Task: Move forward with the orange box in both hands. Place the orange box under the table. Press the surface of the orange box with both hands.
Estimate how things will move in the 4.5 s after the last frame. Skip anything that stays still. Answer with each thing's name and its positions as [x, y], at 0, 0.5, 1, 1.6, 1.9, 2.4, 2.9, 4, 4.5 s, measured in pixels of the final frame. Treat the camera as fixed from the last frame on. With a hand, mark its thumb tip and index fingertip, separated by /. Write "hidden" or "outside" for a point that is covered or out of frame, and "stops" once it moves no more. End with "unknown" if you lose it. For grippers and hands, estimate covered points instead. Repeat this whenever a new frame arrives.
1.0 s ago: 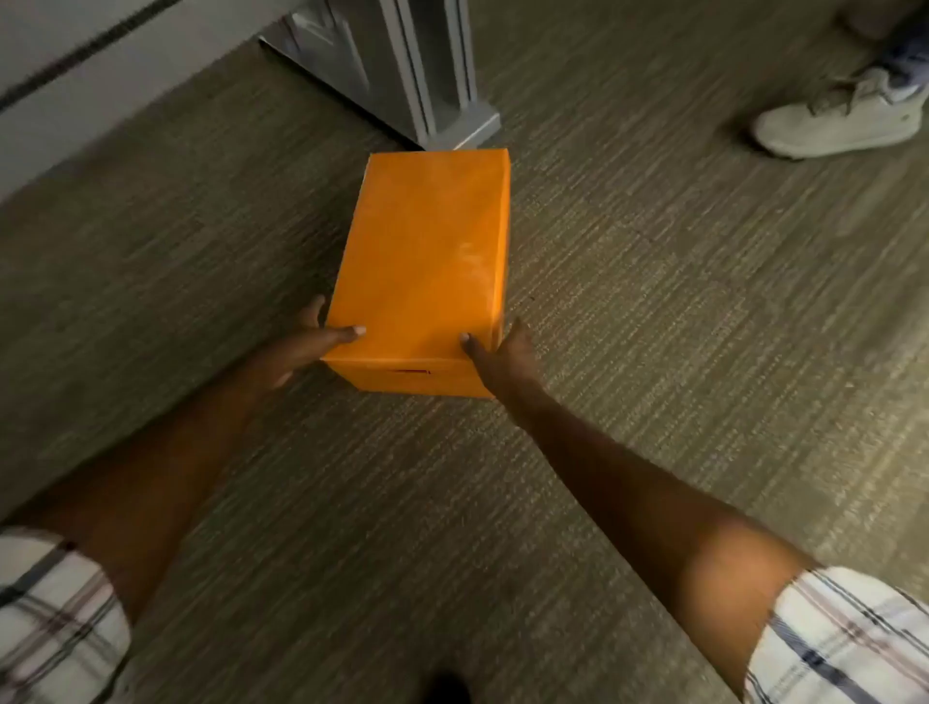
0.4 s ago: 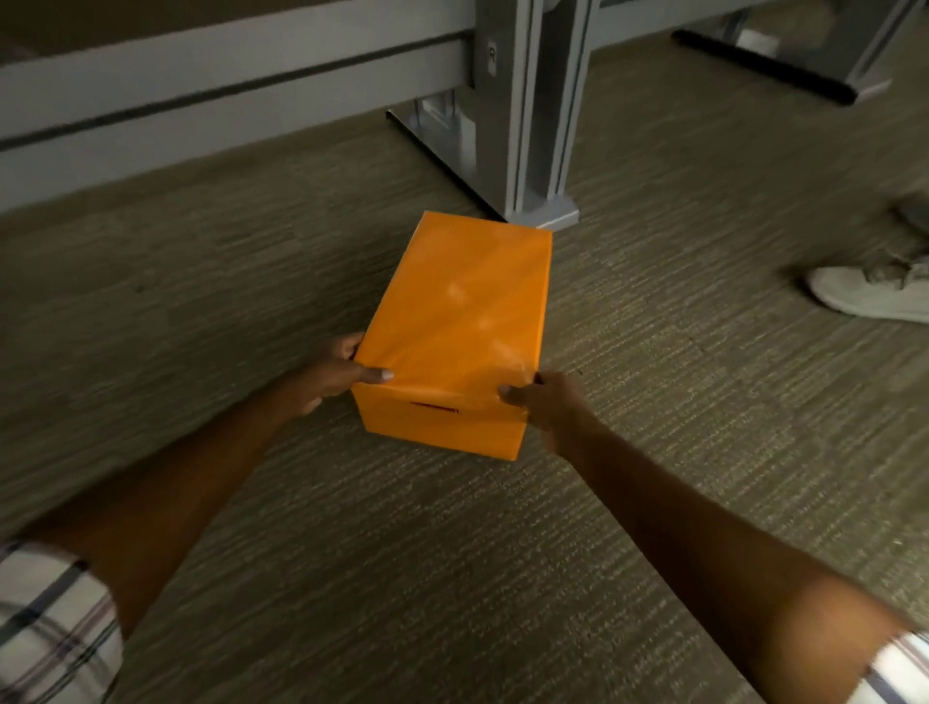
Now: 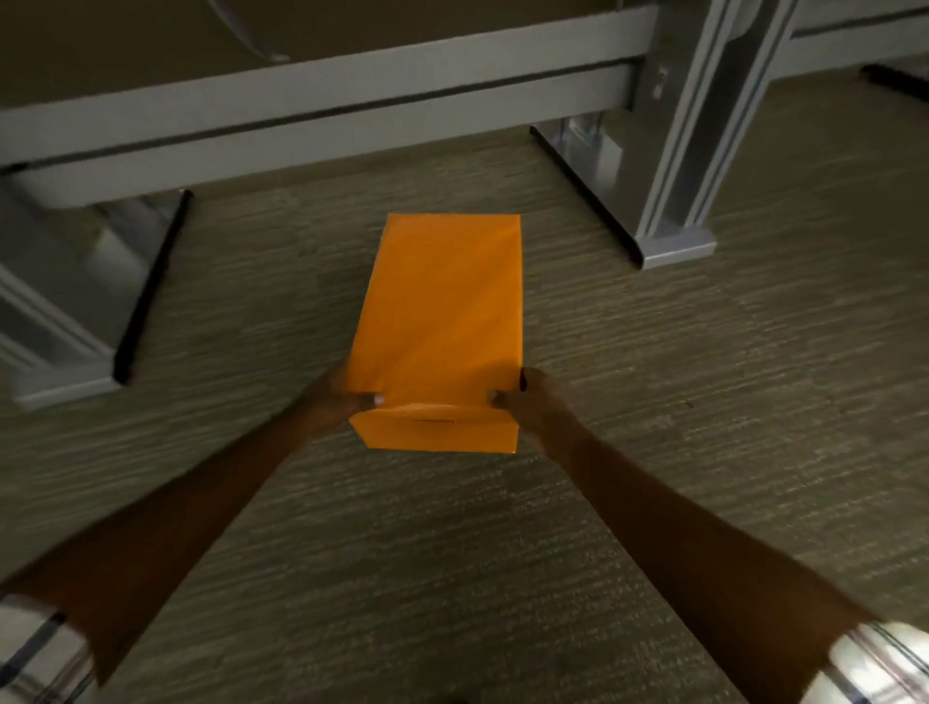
orange box: [443, 325] [345, 403] [345, 405] [286, 385] [196, 361] [141, 363] [123, 360] [120, 335] [117, 331]
left hand: [384, 402]/[375, 353] [295, 505]/[260, 484] [285, 496]/[260, 457] [207, 483]/[202, 442] [93, 455]/[90, 415] [36, 443]/[39, 422] [115, 441]/[83, 399] [115, 399]/[92, 362] [116, 381]/[92, 351]
right hand: [489, 392]/[502, 378] [402, 466]/[428, 436] [402, 470]/[417, 451] [347, 443]/[357, 421] [252, 413]/[261, 390] [177, 417]/[198, 398] [145, 431]/[144, 386] [154, 393]/[147, 351] [155, 388]/[150, 345]

